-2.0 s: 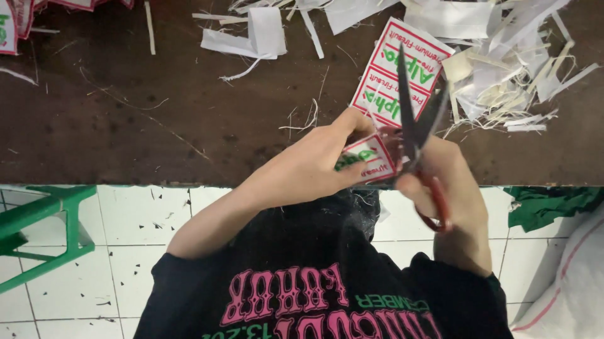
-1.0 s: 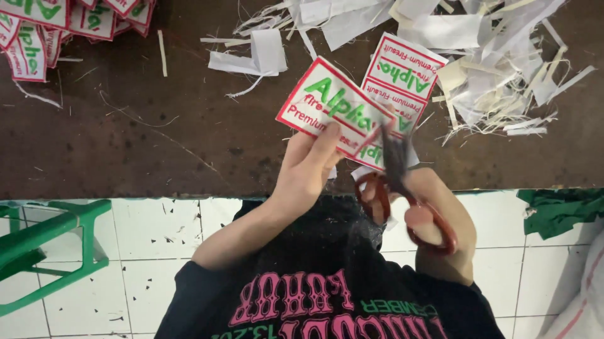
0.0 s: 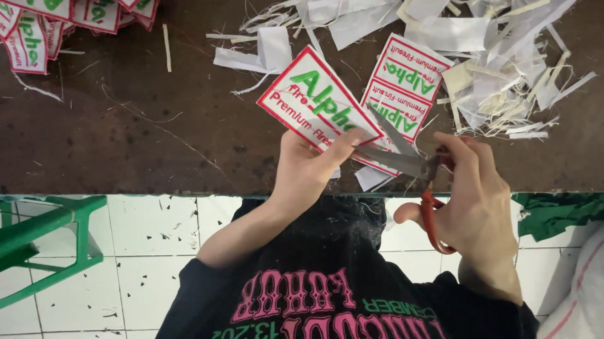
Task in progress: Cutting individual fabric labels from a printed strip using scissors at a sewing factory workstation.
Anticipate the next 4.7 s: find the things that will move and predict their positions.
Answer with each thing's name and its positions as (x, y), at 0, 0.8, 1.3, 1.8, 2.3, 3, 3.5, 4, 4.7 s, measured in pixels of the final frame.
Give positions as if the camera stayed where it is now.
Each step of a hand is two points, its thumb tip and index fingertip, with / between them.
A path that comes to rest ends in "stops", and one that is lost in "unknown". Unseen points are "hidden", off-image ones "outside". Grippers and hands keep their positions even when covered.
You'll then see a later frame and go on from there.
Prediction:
red-handled scissors: (422, 169) (417, 173) (410, 168) (405, 167) (400, 163) (403, 164) (400, 160) (398, 159) (395, 159)
single Alpha fabric label: (317, 105) (321, 111) (318, 110) (319, 116) (316, 109) (316, 116) (312, 118) (316, 122) (320, 126)
left hand: (355, 136)/(361, 127) (369, 142)/(375, 125) (366, 137)/(373, 125) (373, 148)/(369, 116) (372, 144)/(357, 104) (378, 142)/(373, 111) (378, 143)/(362, 102) (377, 149)/(365, 111) (355, 140)/(350, 119)
right hand: (394, 214)/(441, 138) (404, 221)/(416, 150) (400, 217)/(412, 147) (384, 217)/(404, 146) (374, 206)/(415, 134) (371, 208)/(411, 161) (373, 187)/(417, 174) (374, 197)/(414, 177) (371, 200)/(412, 178)

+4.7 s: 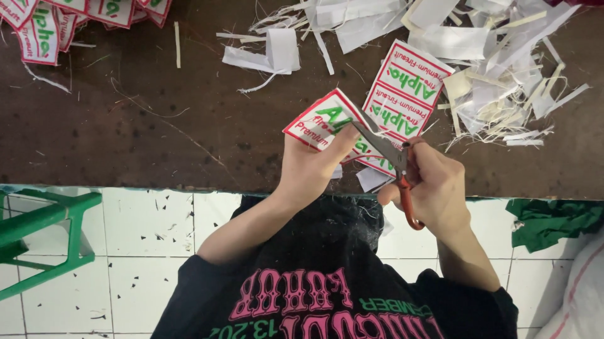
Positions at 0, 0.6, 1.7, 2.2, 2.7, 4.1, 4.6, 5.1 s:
single Alpha fabric label: (328, 122) (328, 124) (334, 127) (332, 131) (344, 141) (343, 141) (352, 152) (352, 151)
left hand: (362, 136)/(357, 116) (364, 142)/(360, 119) (356, 133)/(356, 112) (353, 127)/(351, 117) (363, 136)/(359, 125) (353, 130)/(350, 124) (370, 143)/(362, 141) (367, 139)/(363, 130)
right hand: (373, 199)/(413, 179) (375, 209)/(410, 172) (365, 190)/(413, 178) (370, 201)/(407, 171) (369, 200)/(409, 170) (373, 210)/(406, 171) (374, 213)/(404, 172) (379, 203)/(398, 172)

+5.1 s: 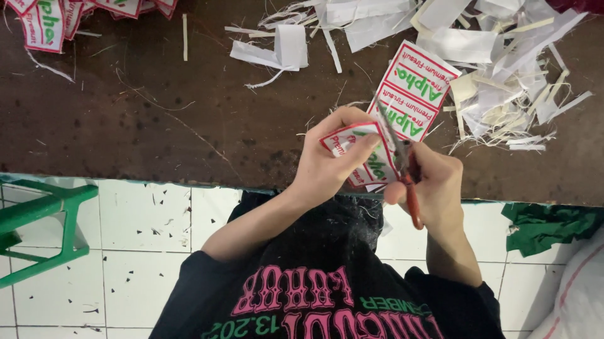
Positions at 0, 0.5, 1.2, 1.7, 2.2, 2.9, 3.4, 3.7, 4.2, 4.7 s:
red-handled scissors: (401, 162) (437, 148) (434, 145) (435, 152) (438, 157) (440, 150) (443, 147) (502, 151) (425, 142) (430, 137)
single Alpha fabric label: (361, 151) (339, 111) hidden hidden hidden hidden hidden hidden hidden hidden
strip of Alpha labels: (410, 104) (410, 104) (410, 104) (410, 104) (427, 67) (326, 42) (357, 32) (456, 31) (485, 52) (448, 54)
folded white fabric scraps: (279, 49) (279, 49) (279, 49) (279, 49) (279, 49) (279, 49) (287, 28) hidden hidden hidden
white rectangular fabric scrap: (376, 180) (376, 180) (376, 180) (376, 180) (371, 123) (297, 103) stops
left hand: (376, 138)/(373, 129) (326, 90)/(345, 74) (259, 14)/(256, 14) (381, 162)/(346, 133) (376, 91)/(369, 90) (319, 81)/(325, 64) (352, 84)/(360, 38) (483, 11)/outside (410, 87)/(438, 65) (414, 110)/(424, 87)
right hand: (384, 204)/(403, 173) (411, 154)/(451, 173) (405, 154)/(449, 161) (404, 158)/(450, 160) (407, 160)/(453, 163) (407, 156)/(453, 166) (410, 155)/(452, 164) (477, 164)/(481, 160) (447, 158)/(394, 170) (434, 166)/(404, 159)

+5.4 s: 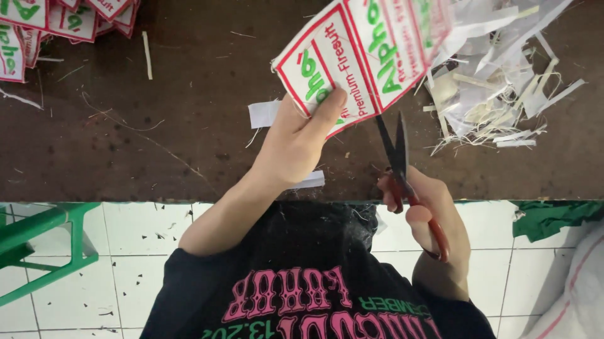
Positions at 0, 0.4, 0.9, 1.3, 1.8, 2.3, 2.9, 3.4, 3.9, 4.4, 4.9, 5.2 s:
red-handled scissors: (399, 176) (396, 170) (392, 167) (387, 162) (383, 162) (382, 159) (374, 164) (381, 167) (380, 168) (384, 169) (385, 165) (380, 160)
strip of Alpha labels: (366, 58) (370, 68) (372, 72) (367, 69) (366, 66) (371, 75) (362, 82) (393, 96) (386, 101) (398, 108) (400, 108) (405, 117)
left hand: (346, 95)/(359, 62) (350, 104)/(365, 76) (345, 110)/(358, 81) (339, 109)/(352, 80) (356, 103)/(357, 77) (357, 115)/(357, 90) (336, 87)/(326, 99) (350, 103)/(341, 112) (340, 91)/(327, 102) (348, 101)/(327, 114) (348, 103)/(328, 115) (354, 112)/(333, 124)
right hand: (429, 224)/(382, 197) (420, 219)/(380, 188) (407, 218)/(375, 187) (398, 210)/(377, 188) (388, 208)/(372, 187) (373, 185)/(366, 186) (375, 201)/(371, 194) (381, 194)/(373, 189) (379, 203)/(375, 194) (388, 201)/(367, 188) (364, 180)/(371, 187) (382, 202)/(371, 188)

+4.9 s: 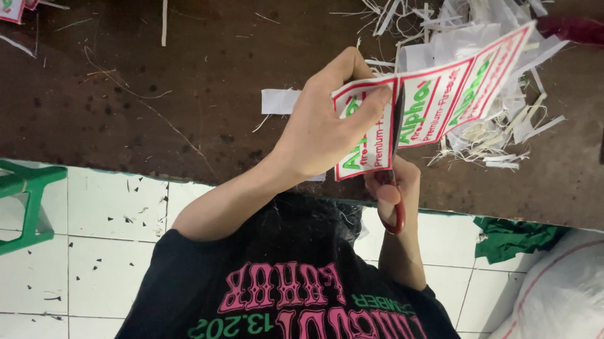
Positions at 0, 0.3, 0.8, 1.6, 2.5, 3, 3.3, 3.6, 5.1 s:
red-handled scissors: (394, 165) (394, 158) (394, 153) (393, 150) (393, 157) (392, 155) (393, 155) (392, 151) (397, 177)
strip of Alpha labels: (427, 108) (428, 117) (429, 117) (428, 112) (396, 91) (412, 100) (417, 103) (415, 100) (403, 91)
left hand: (387, 92)/(364, 102) (390, 102)/(367, 112) (387, 102)/(367, 109) (387, 108)/(371, 115) (383, 107)/(362, 116) (385, 113)/(362, 117) (386, 115)/(361, 118) (381, 111)/(364, 115) (355, 113)/(363, 110)
right hand: (373, 176)/(377, 186) (397, 197)/(377, 186) (393, 190)/(376, 182) (395, 190)/(368, 175) (407, 201)/(369, 182) (401, 199)/(374, 183) (399, 197)/(374, 182) (376, 172)/(391, 183) (417, 210)/(373, 187)

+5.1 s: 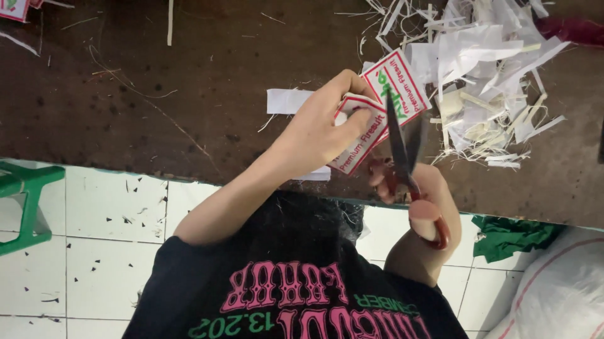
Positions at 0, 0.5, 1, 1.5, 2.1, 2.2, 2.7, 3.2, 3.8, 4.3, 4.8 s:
red-handled scissors: (406, 174) (417, 148) (494, 154) (449, 177) (392, 173) (397, 170) (396, 164) (392, 168) stops
single Alpha fabric label: (359, 134) (355, 153) (408, 149) (378, 139) (339, 102) (332, 91) (345, 100) (337, 111) (333, 113) (333, 114) (342, 130)
left hand: (364, 112)/(371, 108) (368, 135)/(373, 124) (347, 120)/(359, 51) (400, 142)/(435, 134) (367, 108)/(373, 96) (362, 105)/(369, 92) (381, 125)/(376, 129) (395, 120)/(387, 129) (394, 117)/(383, 123) (396, 137)/(391, 127) (398, 152)/(388, 145)
right hand: (429, 206)/(381, 185) (420, 172)/(398, 158) (448, 158)/(444, 177) (447, 202)/(400, 175) (388, 222)/(367, 179) (404, 221)/(367, 170) (403, 214)/(370, 186) (405, 213)/(362, 189) (403, 218)/(362, 190) (394, 201)/(365, 196) (392, 200)/(367, 202)

